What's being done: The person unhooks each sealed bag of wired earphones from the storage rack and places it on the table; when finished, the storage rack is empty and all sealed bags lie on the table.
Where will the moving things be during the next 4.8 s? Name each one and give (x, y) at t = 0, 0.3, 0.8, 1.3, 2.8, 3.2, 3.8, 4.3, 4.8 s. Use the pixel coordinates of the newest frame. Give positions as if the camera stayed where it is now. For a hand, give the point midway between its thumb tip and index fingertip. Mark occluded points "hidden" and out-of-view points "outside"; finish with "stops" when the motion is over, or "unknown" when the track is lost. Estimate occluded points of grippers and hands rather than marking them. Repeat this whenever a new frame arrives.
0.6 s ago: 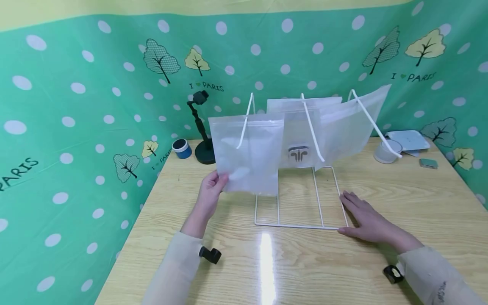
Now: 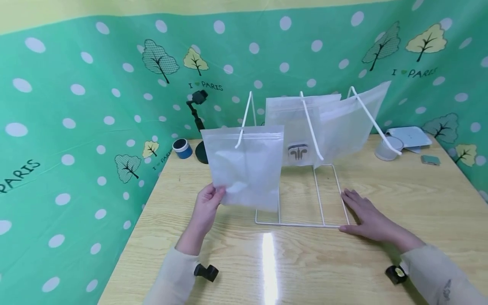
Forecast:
white sealed bag with opaque glossy side showing: (245, 168) (245, 171) (244, 178) (240, 185) (210, 181) (219, 186) (229, 193) stops
left hand: (222, 186) (223, 190) (219, 198) (210, 207) (188, 198) (198, 199) (207, 202) (208, 205) (206, 197)

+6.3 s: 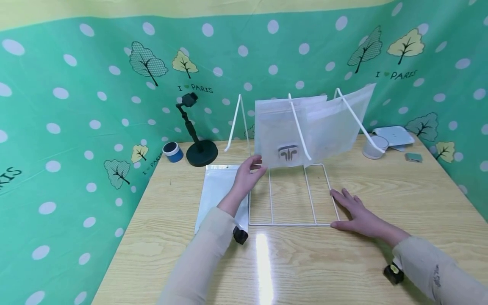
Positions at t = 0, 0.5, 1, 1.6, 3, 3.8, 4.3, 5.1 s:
sealed bag of black earphones: (284, 138) (286, 138) (287, 140) (289, 147) (296, 169) (302, 184) (304, 188) (299, 191)
left hand: (261, 162) (269, 159) (271, 161) (267, 163) (267, 189) (266, 202) (266, 209) (255, 210)

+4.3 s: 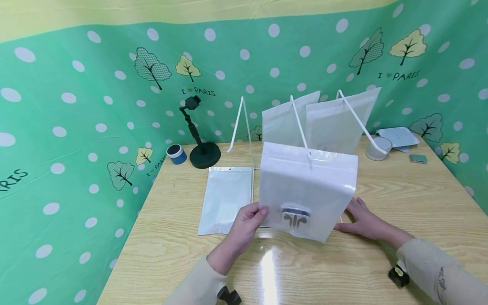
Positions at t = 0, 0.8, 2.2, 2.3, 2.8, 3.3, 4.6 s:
sealed bag of black earphones: (305, 190) (300, 193) (171, 158) (163, 157) (138, 155) (145, 162) (165, 186)
left hand: (268, 210) (256, 211) (162, 191) (156, 192) (133, 192) (131, 190) (141, 202)

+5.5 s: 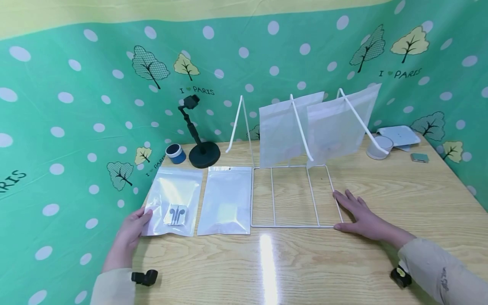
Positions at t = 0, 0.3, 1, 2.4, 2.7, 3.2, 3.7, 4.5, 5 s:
left hand: (147, 211) (149, 210) (151, 211) (228, 201) (249, 211) (252, 213) (254, 212) unknown

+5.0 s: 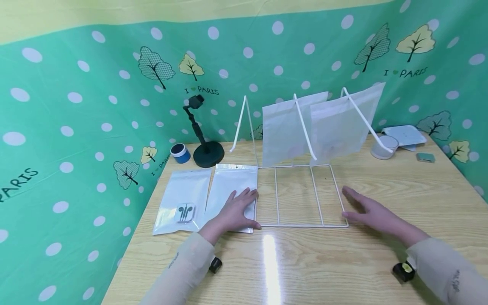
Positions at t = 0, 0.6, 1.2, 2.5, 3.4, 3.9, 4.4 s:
sealed bag of white earphones: (344, 124) (344, 124) (344, 124) (348, 129) (357, 142) (363, 151) (370, 162)
right hand: (343, 199) (365, 156) (366, 137) (365, 150) (378, 158) (385, 165) (393, 175)

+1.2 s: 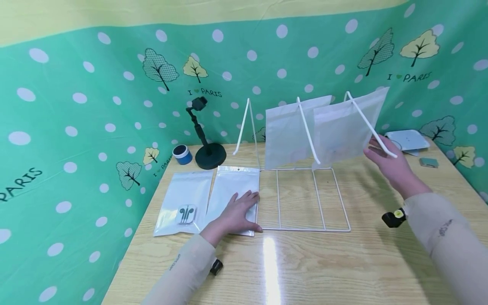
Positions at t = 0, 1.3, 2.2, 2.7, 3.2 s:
sealed bag of white earphones: (348, 128) (351, 133) (360, 146) (366, 154) (374, 166)
right hand: (369, 140) (368, 154) (381, 161) (389, 169) (397, 180)

